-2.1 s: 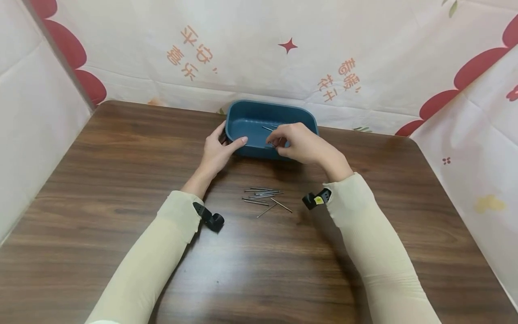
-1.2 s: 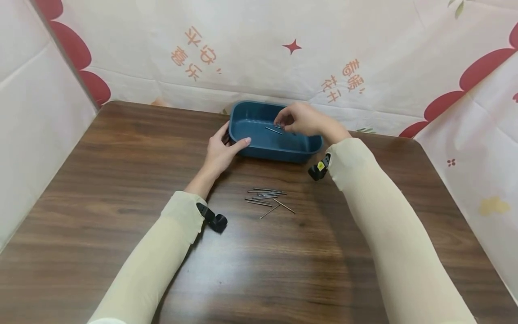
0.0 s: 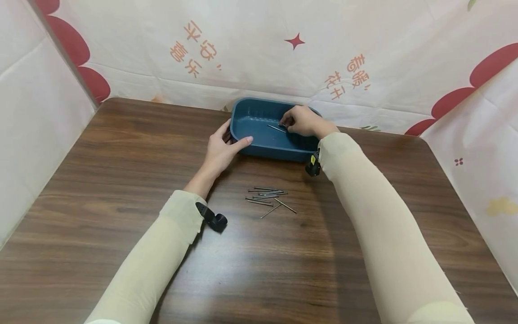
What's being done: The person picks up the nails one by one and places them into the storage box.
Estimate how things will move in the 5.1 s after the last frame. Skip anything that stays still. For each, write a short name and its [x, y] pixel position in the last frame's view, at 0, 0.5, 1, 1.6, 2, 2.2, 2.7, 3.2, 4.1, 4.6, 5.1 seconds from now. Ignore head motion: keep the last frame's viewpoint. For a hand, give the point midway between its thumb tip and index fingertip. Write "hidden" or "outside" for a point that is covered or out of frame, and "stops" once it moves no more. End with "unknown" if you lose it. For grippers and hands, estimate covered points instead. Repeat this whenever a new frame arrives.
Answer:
silver metal nail: [271, 212] [271, 212] [271, 212] [271, 212] [271, 212] [271, 212] [271, 212] [271, 212] hidden hidden [270, 175]
silver metal nail: [261, 203] [261, 203] [261, 203] [261, 203] [261, 203] [261, 203] [261, 203] [261, 203] [256, 199] [250, 216] [250, 216]
right hand: [293, 126] [293, 126] [297, 122] [294, 134] [287, 150] [284, 163] [280, 180] [275, 197] [273, 184] [272, 179] [275, 177]

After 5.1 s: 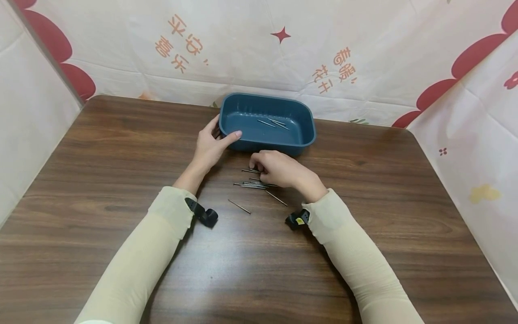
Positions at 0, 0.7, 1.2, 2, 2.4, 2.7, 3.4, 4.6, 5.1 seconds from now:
silver metal nail: [260, 169] [262, 167] [265, 163] [270, 138] [267, 126] [262, 122] [261, 122] [264, 130] [264, 130]
right hand: [265, 172] [268, 167] [270, 163] [276, 136] [272, 127] [268, 121] [268, 122] [272, 117] [276, 127]

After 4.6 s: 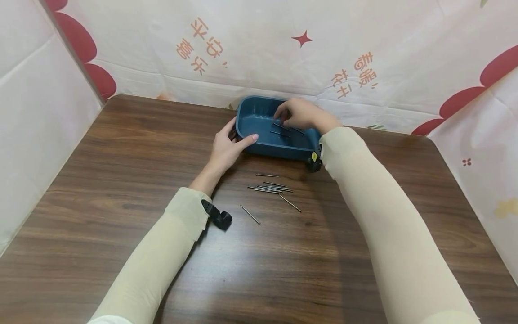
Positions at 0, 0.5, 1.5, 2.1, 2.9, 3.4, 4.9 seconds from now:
silver metal nail: [291, 203] [291, 203] [291, 203] [291, 203] [289, 196] [289, 195] [303, 156]
right hand: [288, 121] [294, 131] [293, 187] [296, 196] [299, 197] [300, 198] [312, 159]

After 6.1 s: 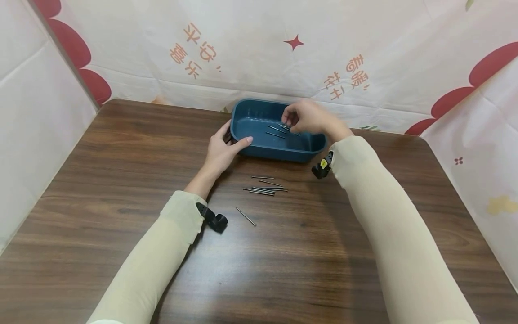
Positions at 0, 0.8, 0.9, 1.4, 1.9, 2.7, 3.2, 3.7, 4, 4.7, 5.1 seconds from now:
right hand: [297, 126] [292, 133] [291, 133] [291, 132] [295, 133] [292, 175] [282, 182] [278, 182] [279, 182] [287, 185] [288, 186]

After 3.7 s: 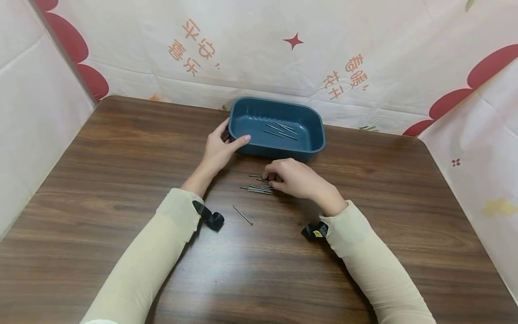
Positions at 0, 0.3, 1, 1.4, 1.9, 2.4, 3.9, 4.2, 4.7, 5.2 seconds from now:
silver metal nail: [267, 182] [267, 182] [273, 184] [273, 184] [274, 181] [276, 178] [281, 166] [287, 156] [297, 134] [298, 117]
right hand: [276, 181] [277, 181] [285, 184] [286, 185] [284, 184] [283, 179] [287, 165] [291, 155] [301, 132] [303, 116]

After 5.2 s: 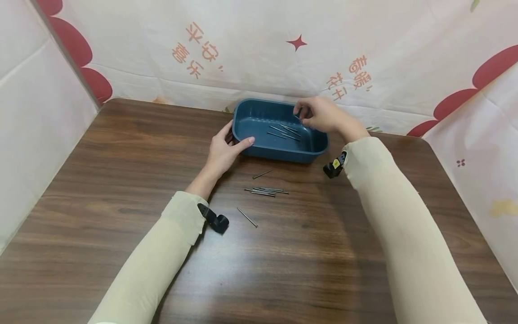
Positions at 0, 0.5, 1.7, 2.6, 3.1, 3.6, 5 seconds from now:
silver metal nail: [301, 119] [298, 123] [297, 130] [299, 132] stops
right hand: [307, 117] [304, 121] [303, 127] [290, 144] [284, 161] [281, 174] [276, 191]

